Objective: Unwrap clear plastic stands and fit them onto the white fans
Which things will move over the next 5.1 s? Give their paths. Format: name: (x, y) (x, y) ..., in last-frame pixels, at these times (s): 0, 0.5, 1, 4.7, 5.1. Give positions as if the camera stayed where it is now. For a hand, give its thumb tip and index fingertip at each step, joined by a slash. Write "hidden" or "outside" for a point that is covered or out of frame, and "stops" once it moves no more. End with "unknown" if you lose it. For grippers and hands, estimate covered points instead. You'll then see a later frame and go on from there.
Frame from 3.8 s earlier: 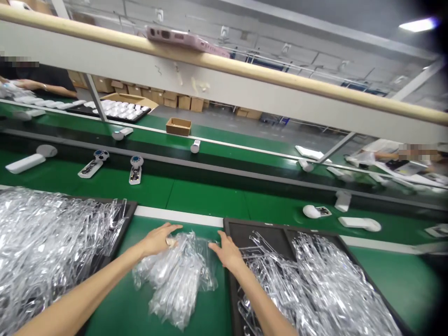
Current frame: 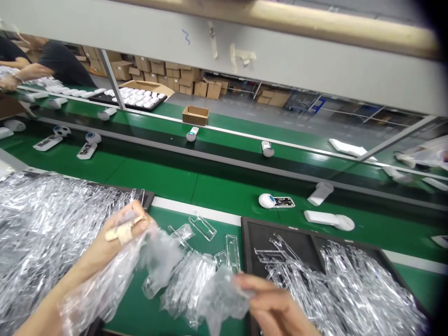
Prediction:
bundle of wrapped clear plastic stands: (186, 280) (187, 286) (182, 291) hidden (179, 268)
white handheld fan: hidden hidden hidden (182, 205) (183, 242)
clear plastic stand: hidden hidden hidden (186, 211) (194, 242)
left hand: (152, 225)/(143, 228) (166, 272)/(161, 259) (173, 270)/(168, 281) unknown

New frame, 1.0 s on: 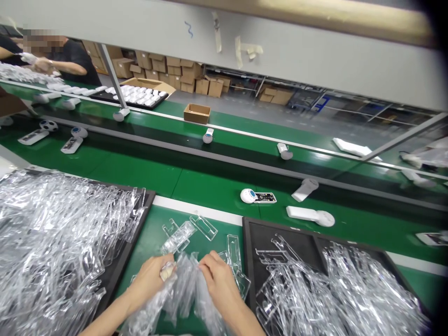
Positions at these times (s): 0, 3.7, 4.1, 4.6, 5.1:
bundle of wrapped clear plastic stands: (183, 287) hidden (181, 266) stops
white handheld fan: hidden (184, 204) (186, 243) (175, 236) (185, 231)
clear plastic stand: hidden (187, 209) (196, 240) (192, 235) (193, 240)
right hand: (205, 263)/(200, 274) (194, 219)/(195, 207) (197, 237)/(202, 213) (191, 240)/(198, 214) (195, 243)/(195, 220)

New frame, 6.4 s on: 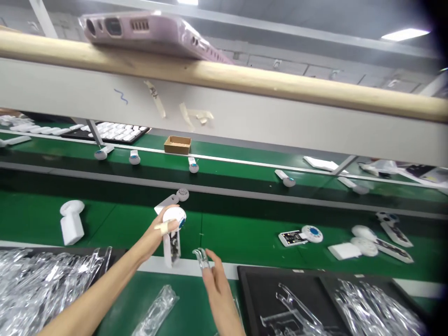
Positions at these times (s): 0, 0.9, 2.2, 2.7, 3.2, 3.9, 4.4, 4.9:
white handheld fan: (173, 234) (183, 267) (123, 234) stops
white handheld fan: (171, 199) (171, 199) (133, 190) (190, 281) (208, 302) (222, 302) (165, 210) (86, 224)
white handheld fan: (301, 236) (301, 236) (301, 236) (301, 236) (301, 236) (301, 236) (301, 236) (209, 233)
clear plastic stand: (203, 261) (193, 285) (158, 237) hidden hidden hidden hidden hidden
clear plastic stand: hidden hidden hidden (199, 306) outside (247, 318) (170, 224) (131, 230)
left hand: (177, 221)/(177, 207) (195, 257)/(192, 251) (149, 189)/(144, 180) (186, 234)/(191, 230) (197, 247)/(202, 239) (223, 270)/(215, 254) (172, 206)/(160, 200) (209, 238)/(210, 219)

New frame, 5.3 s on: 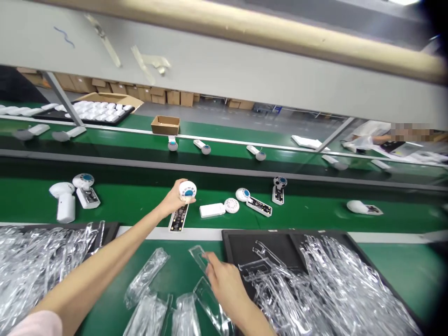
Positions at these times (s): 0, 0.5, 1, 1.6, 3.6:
white handheld fan: (183, 204) (148, 245) (146, 242) (154, 232) (4, 162)
white handheld fan: (219, 208) (219, 208) (219, 208) (219, 208) (152, 205)
clear plastic stand: (200, 260) (191, 252) (192, 239) (172, 240) (1, 168)
left hand: (195, 200)/(188, 183) (160, 204)/(160, 202) (160, 205)/(163, 198) (163, 204)/(162, 193) (150, 188)/(153, 182)
right hand: (213, 267)/(202, 261) (196, 241)/(189, 242) (209, 243)/(200, 243) (179, 247)/(185, 223) (211, 271)/(200, 265)

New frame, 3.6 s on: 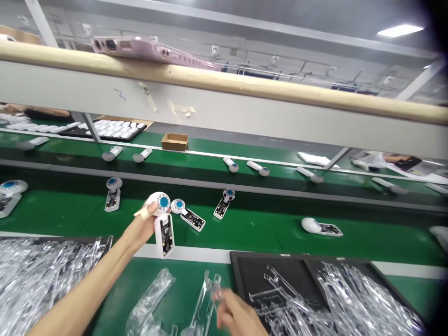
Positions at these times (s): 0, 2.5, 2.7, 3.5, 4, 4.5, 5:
white handheld fan: (162, 222) (81, 208) stops
white handheld fan: (188, 215) (144, 208) (166, 218) (182, 229) (181, 224) (179, 199) (145, 211)
white fan with soccer-ball pattern: (224, 203) (224, 203) (224, 203) (224, 203) (224, 203) (173, 193) (133, 184)
clear plastic stand: (211, 291) (75, 215) stops
clear plastic stand: hidden (197, 259) (186, 238) (195, 244) (200, 234) (192, 208) hidden
left hand: (160, 205)/(162, 199) (149, 191)/(136, 190) (167, 197)/(159, 192) (195, 225)/(194, 219) (201, 224)/(198, 221) unknown
right hand: (220, 298)/(208, 291) (215, 263)/(210, 244) (189, 245)/(193, 224) (199, 251)/(199, 227) (218, 219)/(209, 233) (202, 218)/(203, 217) outside

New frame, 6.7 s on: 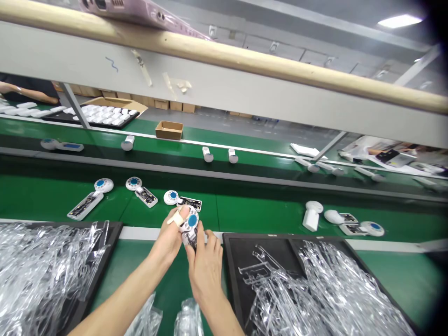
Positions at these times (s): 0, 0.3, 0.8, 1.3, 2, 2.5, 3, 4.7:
white fan with soccer-ball pattern: (190, 229) (195, 220) (192, 223) (210, 199) (166, 194) stops
white handheld fan: (183, 201) (183, 201) (183, 201) (157, 198) (142, 191) (144, 203) (141, 221) (65, 257)
clear plastic stand: (196, 240) (204, 235) (211, 237) (219, 203) hidden hidden hidden hidden
clear plastic wrapper: hidden hidden hidden hidden (160, 267) (189, 312) outside hidden
left hand: (187, 206)/(187, 209) (195, 211)/(193, 201) (205, 224)/(202, 219) (152, 190)/(139, 190) (143, 182)/(131, 169) (143, 189)/(135, 175) (143, 202)/(137, 186) (66, 239)/(59, 217)
right hand: (192, 245)/(199, 225) (209, 248)/(213, 225) (222, 220)/(215, 233) (225, 193)/(228, 193) (169, 269)/(165, 277) (219, 268)/(231, 283) (159, 315)/(154, 320) unknown

